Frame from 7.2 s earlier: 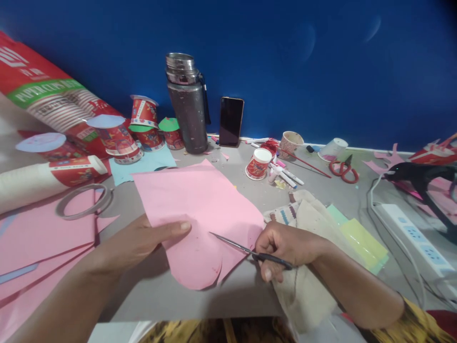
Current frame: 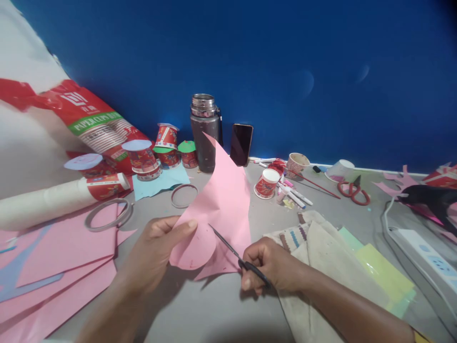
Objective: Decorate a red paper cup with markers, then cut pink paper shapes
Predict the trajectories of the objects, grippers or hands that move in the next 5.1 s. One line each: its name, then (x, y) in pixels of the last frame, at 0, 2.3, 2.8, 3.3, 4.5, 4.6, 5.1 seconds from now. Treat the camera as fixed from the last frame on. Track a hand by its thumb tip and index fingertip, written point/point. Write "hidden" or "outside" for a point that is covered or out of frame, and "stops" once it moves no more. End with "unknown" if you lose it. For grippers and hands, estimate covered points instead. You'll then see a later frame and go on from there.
pink paper sheet: (223, 204) hidden (234, 230) (235, 226) (252, 213) (254, 211) (262, 214)
pink paper circle: (194, 246) hidden (195, 264) (193, 260) (193, 263) (193, 265) (191, 268)
black-handled scissors: (240, 259) (241, 268) stops
right hand: (234, 297)/(250, 284) (239, 301)/(249, 293) (239, 307)/(252, 294) (239, 303)/(253, 293) (242, 301)/(251, 294) stops

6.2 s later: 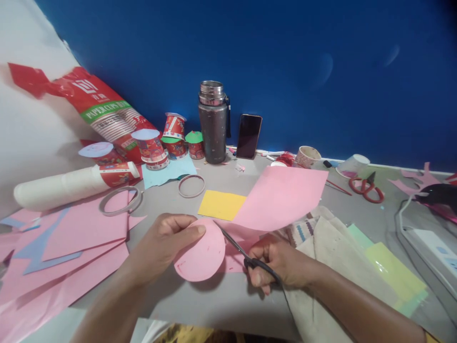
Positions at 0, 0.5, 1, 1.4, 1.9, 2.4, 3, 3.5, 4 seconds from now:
pink paper sheet: (271, 204) (273, 207) (273, 213) (274, 216) (272, 215) (274, 216) (271, 215) (274, 214) (275, 218)
pink paper circle: (201, 252) (199, 253) (198, 256) (198, 259) (198, 255) (199, 258) (197, 258) (197, 262) (192, 272)
black-handled scissors: (246, 257) (247, 260) (246, 260) (247, 261) (247, 259) (246, 260) (246, 260) (246, 261) (246, 267)
left hand: (209, 226)/(200, 246) (208, 226)/(197, 247) (213, 235)/(202, 251) (213, 239)/(199, 255) (212, 233)/(197, 251) (212, 234)/(193, 253) (212, 234)/(191, 251) (212, 240)/(192, 253) (211, 249)/(184, 254)
right hand: (247, 285)/(255, 279) (246, 288)/(256, 282) (246, 289)/(261, 286) (245, 289)/(255, 286) (246, 285)/(259, 288) (246, 288)/(256, 288) (244, 289)/(258, 286) (246, 291)/(257, 286) (246, 305)/(254, 294)

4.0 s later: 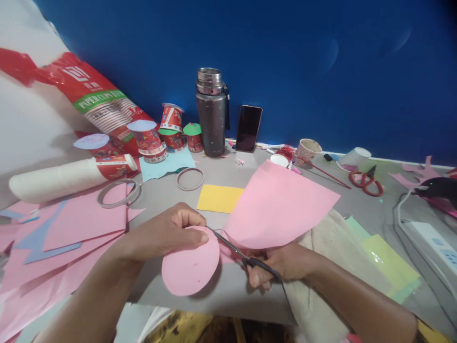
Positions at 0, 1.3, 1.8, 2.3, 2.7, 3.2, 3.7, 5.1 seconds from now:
pink paper sheet: (273, 210) (257, 195) (213, 167) (214, 221) stops
pink paper circle: (191, 262) hidden (167, 224) (113, 247) (206, 242) (219, 240) (234, 248) (221, 230)
black-handled scissors: (244, 257) (251, 247) (242, 242) (248, 231) (249, 214) (252, 211) (253, 215) (254, 201)
left hand: (209, 240)/(182, 244) (243, 262)/(255, 265) (165, 216)/(163, 221) (134, 245)/(148, 239) (210, 239)/(206, 225) (223, 238)/(217, 221) (230, 236)/(226, 234) (207, 227)/(205, 216)
right hand: (243, 293)/(252, 282) (243, 280)/(242, 265) (241, 278)/(260, 276) (240, 260)/(249, 250) (257, 228)/(257, 225) (258, 224)/(258, 219) (262, 227)/(266, 223) (265, 212)/(263, 208)

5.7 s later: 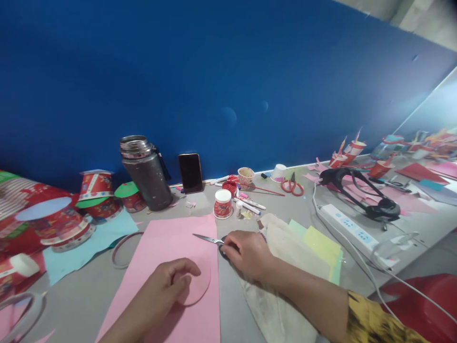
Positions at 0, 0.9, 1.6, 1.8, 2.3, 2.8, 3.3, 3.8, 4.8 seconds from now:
pink paper circle: (194, 282) (180, 266) (180, 266) (180, 266) hidden hidden hidden hidden hidden
white marker with red tip: (253, 204) (253, 204) (254, 180) (233, 187) (194, 238) (200, 251) (195, 257) (192, 257) (190, 260)
left hand: (193, 274)/(198, 275) (189, 265)/(191, 264) (183, 260)/(188, 255) (179, 259)/(182, 242) (191, 305)/(193, 288) (194, 308)/(189, 282) stops
right hand: (223, 250)/(224, 254) (255, 182)/(252, 183) (255, 187)/(252, 183) (239, 197)/(235, 189) (191, 240)/(198, 240) (197, 250)/(198, 254) (187, 260)/(189, 264) (182, 263)/(183, 264) (179, 266)/(180, 269)

